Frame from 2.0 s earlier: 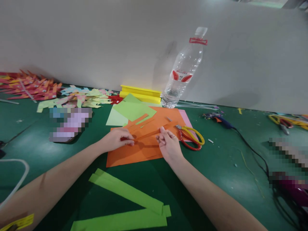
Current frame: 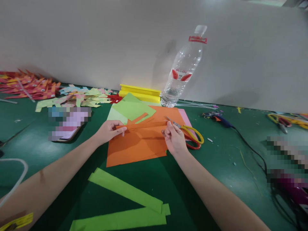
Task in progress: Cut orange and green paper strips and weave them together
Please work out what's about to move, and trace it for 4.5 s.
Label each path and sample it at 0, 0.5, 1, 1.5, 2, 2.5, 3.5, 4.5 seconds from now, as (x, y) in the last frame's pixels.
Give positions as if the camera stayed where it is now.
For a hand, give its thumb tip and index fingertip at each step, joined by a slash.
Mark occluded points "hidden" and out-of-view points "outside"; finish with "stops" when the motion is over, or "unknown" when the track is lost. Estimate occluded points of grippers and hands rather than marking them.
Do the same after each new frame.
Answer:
orange paper strip: (145, 127) (145, 126) (135, 124) (126, 127) (128, 126) (130, 125) (132, 141) (130, 142)
left hand: (127, 129)/(122, 135) (128, 131)/(123, 137) (118, 117)/(114, 123) (131, 132)/(129, 134) (124, 122)/(119, 128) (106, 109)/(102, 116) (133, 139)/(140, 137) (136, 143)/(142, 140)
right hand: (169, 122)/(167, 126) (170, 121)/(171, 131) (157, 129)/(158, 131) (147, 140)/(148, 140) (147, 140)/(147, 140) (150, 135)/(148, 135) (147, 144)/(142, 141) (185, 136)/(182, 134)

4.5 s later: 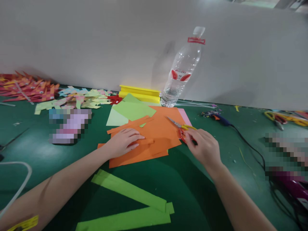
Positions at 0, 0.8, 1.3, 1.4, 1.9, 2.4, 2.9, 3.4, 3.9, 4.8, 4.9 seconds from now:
red and yellow scissors: (185, 130) (185, 132) (196, 125) (198, 123) (190, 130) (179, 144) (180, 145) (179, 146) (178, 146) (175, 145) (175, 145)

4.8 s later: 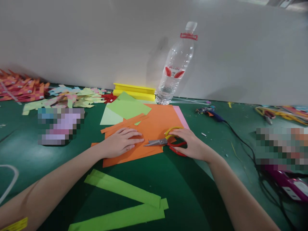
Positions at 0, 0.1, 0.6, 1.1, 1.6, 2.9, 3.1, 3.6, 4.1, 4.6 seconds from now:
right hand: (174, 147)/(169, 135) (174, 148)/(168, 136) (174, 149)/(170, 138) (172, 151)/(167, 139) (173, 150)/(168, 140) (173, 150)/(168, 140) (173, 151)/(168, 140) (172, 151)/(168, 141) (171, 153)/(165, 140) (170, 153)/(165, 140)

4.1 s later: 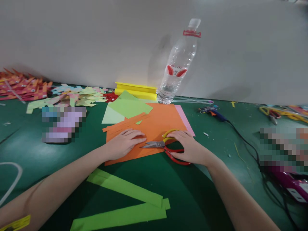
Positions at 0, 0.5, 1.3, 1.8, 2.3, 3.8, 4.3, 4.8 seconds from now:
orange paper strip: (126, 123) (126, 123) (126, 123) (126, 123) (126, 123) (126, 123) (101, 117) (95, 120)

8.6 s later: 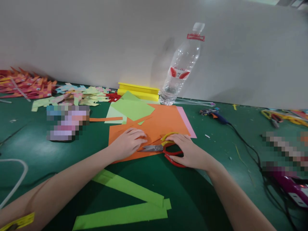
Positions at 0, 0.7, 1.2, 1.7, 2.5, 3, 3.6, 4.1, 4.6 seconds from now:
left hand: (141, 142)/(147, 143) (141, 142)/(149, 140) (140, 142)/(149, 141) (136, 141)/(149, 141) (135, 141)/(149, 141) (137, 141)/(149, 141) (140, 143)/(149, 141) stops
right hand: (170, 156)/(165, 143) (173, 156)/(167, 142) (170, 155)/(165, 140) (171, 153)/(165, 139) stops

